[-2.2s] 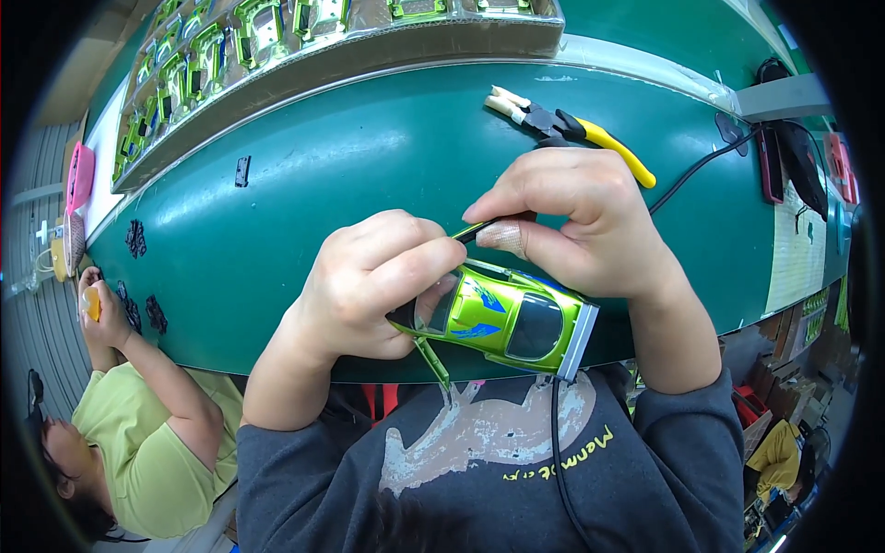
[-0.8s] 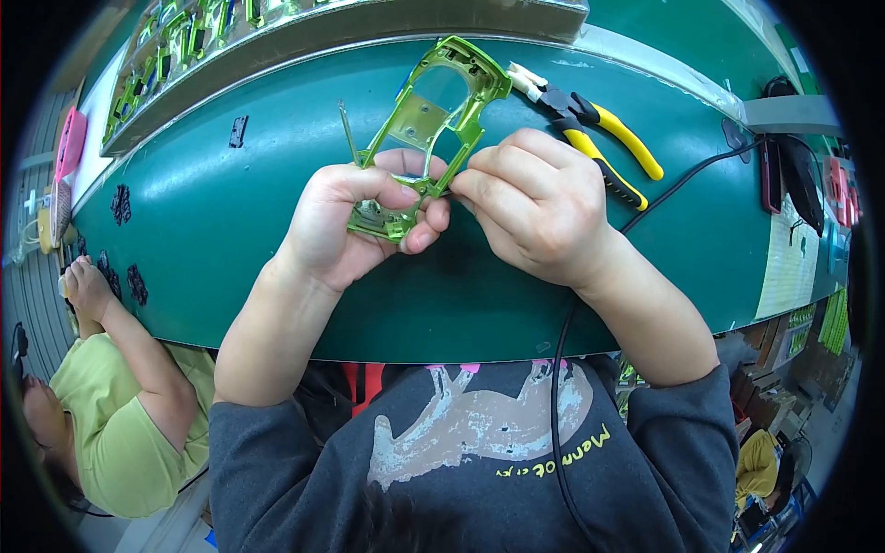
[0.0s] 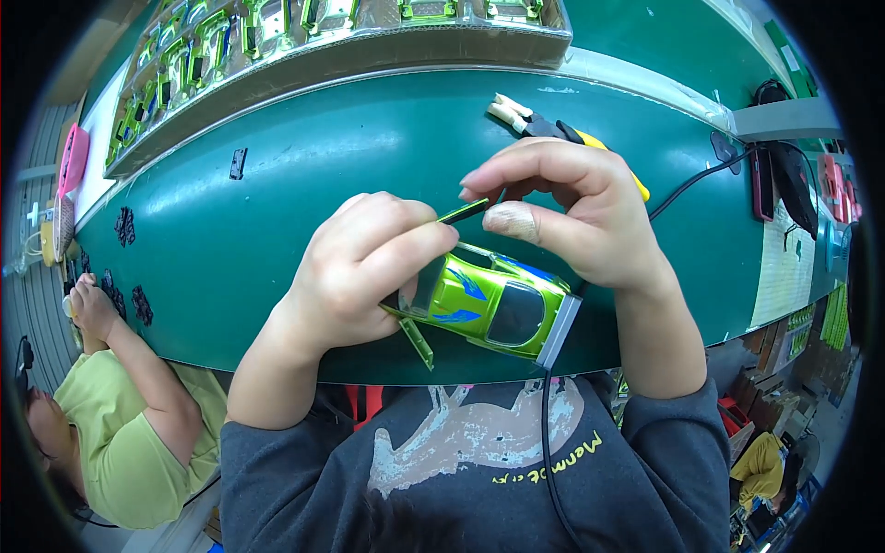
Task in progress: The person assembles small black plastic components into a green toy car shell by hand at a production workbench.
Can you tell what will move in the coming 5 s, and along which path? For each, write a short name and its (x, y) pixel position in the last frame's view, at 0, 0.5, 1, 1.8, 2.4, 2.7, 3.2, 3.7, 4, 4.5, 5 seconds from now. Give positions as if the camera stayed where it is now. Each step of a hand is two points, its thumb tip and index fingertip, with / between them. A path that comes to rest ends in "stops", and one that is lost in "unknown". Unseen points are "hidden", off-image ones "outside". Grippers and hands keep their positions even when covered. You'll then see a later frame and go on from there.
green toy car shell: (477, 301) (477, 301) (482, 315) (478, 306) (387, 242) (139, 369) (103, 413) (210, 124) (323, 113) (318, 110) (361, 122)
black plastic door panel: (466, 213) (475, 228) (473, 230) (470, 234) (308, 117) (75, 222) (37, 278) (151, 106) (270, 81) (271, 86) (296, 106)
bunch of black plastic parts: (142, 306) (142, 306) (142, 306) (142, 306) (142, 306) (142, 306) (208, 289) (386, 255) (425, 259) stops
black plastic door panel: hidden hidden hidden hidden hidden hidden hidden hidden (468, 187) (437, 189) (452, 169)
left hand: (412, 271)/(448, 234) (426, 258)/(459, 204) (441, 265)/(487, 194) (435, 257)/(448, 177) (355, 222)/(298, 171) (165, 303)/(94, 273) (123, 333)/(55, 323) (215, 162)/(152, 139) (291, 138)/(268, 103) (304, 149)/(273, 117) (345, 180)/(308, 130)
right hand: (489, 215)/(472, 180) (487, 232)/(479, 213) (485, 248)/(485, 238) (493, 236)/(487, 219) (380, 251)/(353, 202) (190, 315)/(161, 299) (168, 306)/(160, 297) (418, 217)/(384, 193) (472, 198)/(473, 173) (447, 201)/(456, 188) (466, 162)/(452, 145)

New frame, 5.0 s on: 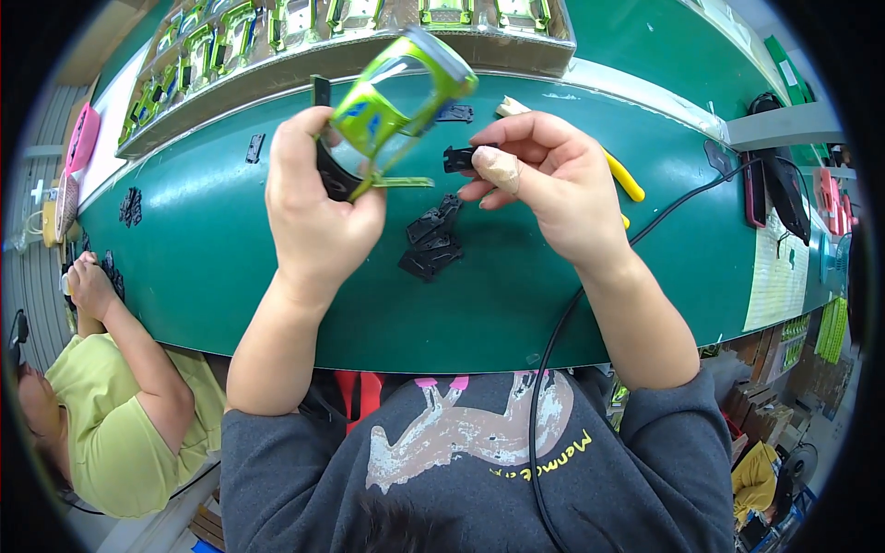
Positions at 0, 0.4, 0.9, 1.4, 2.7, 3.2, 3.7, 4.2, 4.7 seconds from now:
green toy car shell: (380, 113) (433, 141) (441, 151) (427, 145) (437, 146) (433, 133) (426, 124) (442, 150) (488, 228)
black plastic door panel: (321, 93) (362, 105) (374, 113) (365, 114) (367, 116) (374, 100) (369, 93) (376, 137) hidden
black plastic door panel: (463, 159) (437, 199) (442, 211) (439, 212) (462, 231) (452, 208) (442, 209) (464, 213) hidden
left hand: (360, 167)/(331, 115) (391, 177)/(383, 131) (399, 182)/(397, 138) (394, 189)/(379, 138) (434, 224)/(439, 208) (402, 197)/(391, 107) (382, 172)/(372, 108) (385, 184)/(447, 160) (427, 245)/(470, 168)
right hand: (476, 153)/(464, 138) (459, 194)/(448, 176) (467, 215)/(451, 197) (453, 231)/(448, 211) (473, 239)/(480, 221) (461, 225)/(474, 202) (458, 237)/(460, 188) (481, 243)/(491, 161) (478, 289)/(473, 108)

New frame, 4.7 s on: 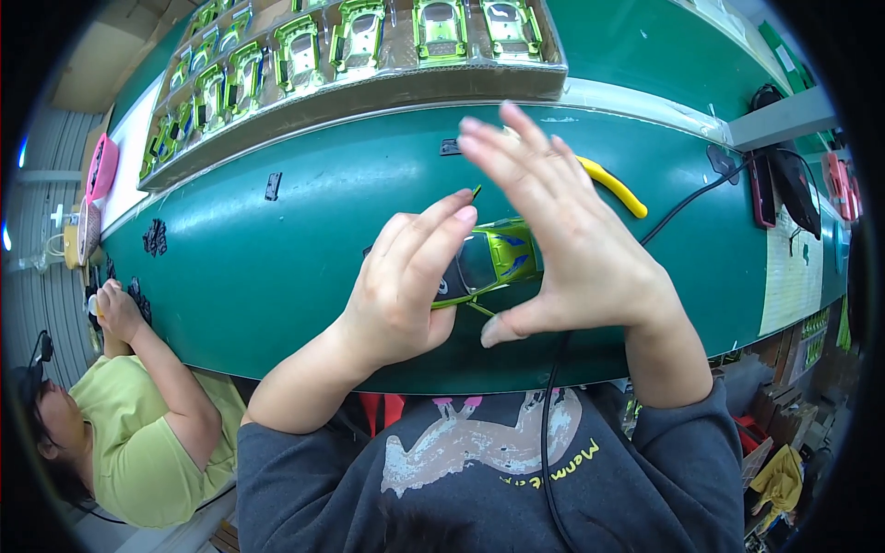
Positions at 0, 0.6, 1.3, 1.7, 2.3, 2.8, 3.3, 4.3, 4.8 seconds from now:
green toy car shell: (495, 259) (482, 254) (260, 9) (268, 6) (268, 6) (268, 6) (268, 6) hidden hidden
green toy car shell: (232, 33) (232, 33) (234, 31) (235, 31) (485, 237) (493, 274) (503, 317) (314, 167) (157, 162)
black plastic door panel: (272, 185) (272, 185) (272, 185) (272, 185) (272, 185) (272, 185) (272, 185) (286, 185) (292, 184)
left hand: (440, 275)/(474, 205) (427, 268)/(455, 211) (237, 26)/(229, 27) (240, 37)/(211, 49) (417, 255)/(450, 176) (430, 223)/(458, 171) (442, 290)/(508, 227) (318, 201)/(288, 153) (210, 173)/(164, 172)
right hand: (489, 315)/(475, 146) (491, 299)/(471, 200) (495, 227)/(508, 143) (498, 224)/(506, 161) (476, 214)/(478, 181) (482, 224)/(478, 226) (532, 266)/(525, 256) (441, 235)/(435, 194) (296, 178)/(283, 174)

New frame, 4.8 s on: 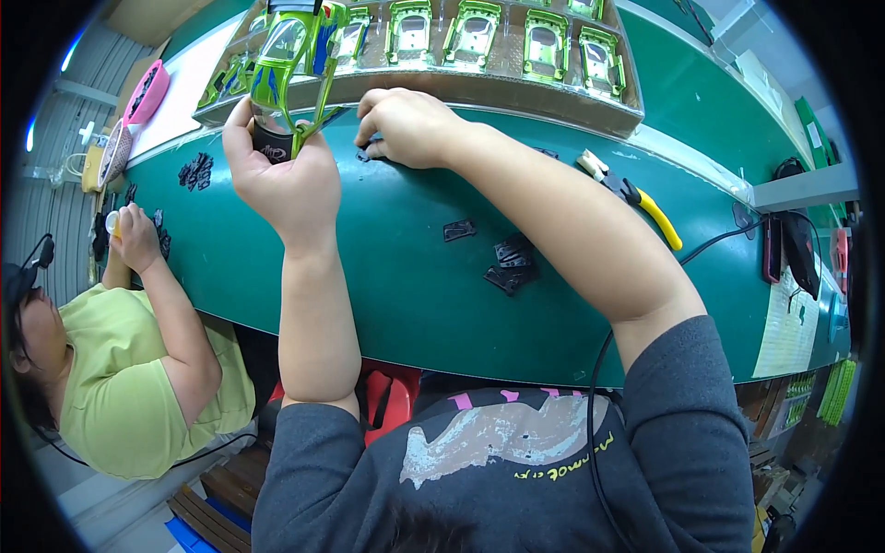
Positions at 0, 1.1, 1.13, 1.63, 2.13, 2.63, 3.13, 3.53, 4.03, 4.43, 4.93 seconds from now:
green toy car shell: (288, 69) (567, 296) (567, 296) (565, 313) (571, 310) (559, 325) (545, 329) (515, 188) (517, 198) (504, 176) (555, 305)
black plastic door panel: (368, 152) (586, 244) (586, 243) (584, 247) (584, 251) (583, 258) (566, 267) (560, 251) (551, 231) (545, 217) (571, 238)
left hand: (307, 111)/(260, 94) (522, 267)/(552, 182) (522, 268)/(553, 183) (509, 297)/(563, 199) (524, 281)/(564, 202) (509, 313)/(556, 274) (498, 317)/(545, 283) (473, 238)/(527, 215) (478, 231)/(525, 225) (461, 219)/(518, 202) (507, 290)/(543, 213)
right hand: (371, 148)/(357, 141) (594, 256)/(596, 244) (593, 259)/(595, 246) (586, 254)/(594, 242) (583, 265)/(595, 254) (572, 270)/(576, 254) (563, 283)/(555, 261) (552, 251)/(554, 230) (546, 257)/(545, 239) (595, 212)/(600, 184) (569, 250)/(563, 229)

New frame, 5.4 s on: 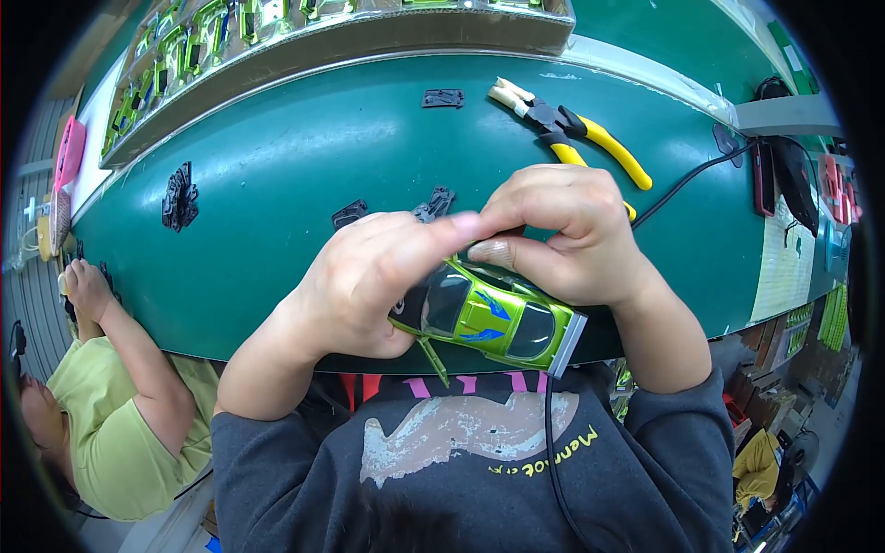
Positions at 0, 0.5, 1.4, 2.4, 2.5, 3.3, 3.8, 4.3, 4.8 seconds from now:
green toy car shell: (484, 312) (309, 101) (402, 136) (422, 151) (424, 154) (418, 150) (429, 157) (432, 158) (404, 151)
black plastic door panel: (491, 238) (264, 78) (332, 110) (348, 116) (351, 118) (346, 115) (341, 125) (344, 128) (316, 118)
black plastic door panel: (442, 98) (436, 99) (453, 167) (430, 215) (432, 215) (430, 216) (426, 217) (422, 218) (417, 218)
left hand: (428, 292)/(479, 214) (291, 148)/(256, 95) (385, 200)/(348, 137) (377, 201)/(369, 137) (377, 205)/(372, 139) (387, 202)/(372, 136) (387, 200)/(383, 136) (386, 194)/(385, 140) (367, 204)/(351, 131)
right hand: (483, 247)/(480, 234) (456, 86)/(450, 79) (470, 159)/(465, 143) (459, 212)/(444, 194) (459, 215)/(446, 194) (453, 217)/(452, 210) (444, 226)/(436, 204) (440, 222)/(435, 203) (435, 246)/(427, 215)

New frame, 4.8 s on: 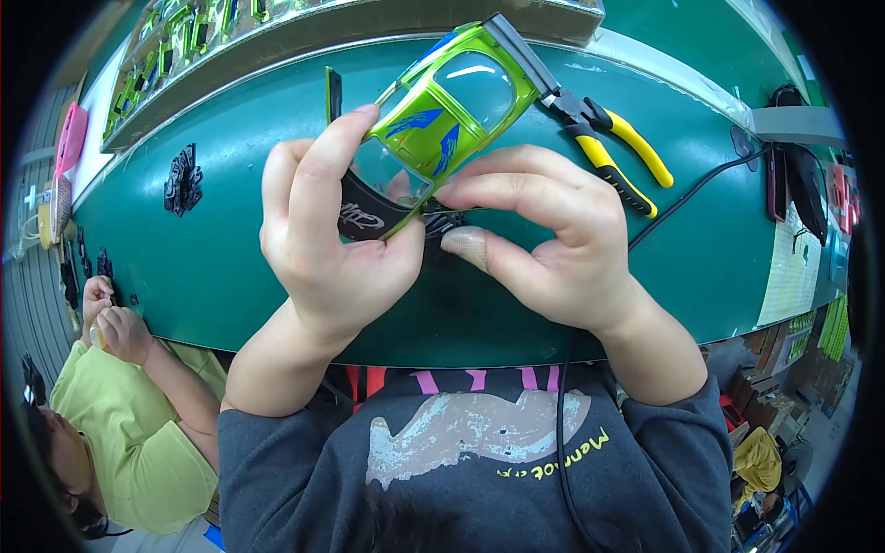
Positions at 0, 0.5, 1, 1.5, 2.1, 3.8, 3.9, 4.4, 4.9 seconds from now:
green toy car shell: (429, 134) (430, 135) (450, 143) (446, 143) (447, 147) (444, 126) (444, 126) (461, 128) (458, 121)
black plastic door panel: (335, 95) (341, 99) (341, 110) (345, 107) (371, 104) (347, 100) (344, 101) (364, 105) (370, 92)
black plastic door panel: (442, 206) (446, 212) hidden hidden hidden (470, 201) (469, 200) (467, 204) (465, 207)
left hand: (384, 190)/(375, 109) (390, 191)/(381, 109) (389, 186)/(396, 112) (386, 186)/(388, 113) (403, 201)/(403, 116) (414, 199)/(420, 102) (414, 196)/(420, 102) (428, 193)/(451, 118) (414, 186)/(444, 107)
right hand: (458, 236)/(452, 203) (462, 223)/(457, 200) (462, 222)/(454, 197) (460, 233)/(455, 207) (471, 224)/(469, 210) (478, 217)/(493, 190) (476, 217)/(491, 189) (474, 222)/(477, 201) (475, 219)/(479, 191)

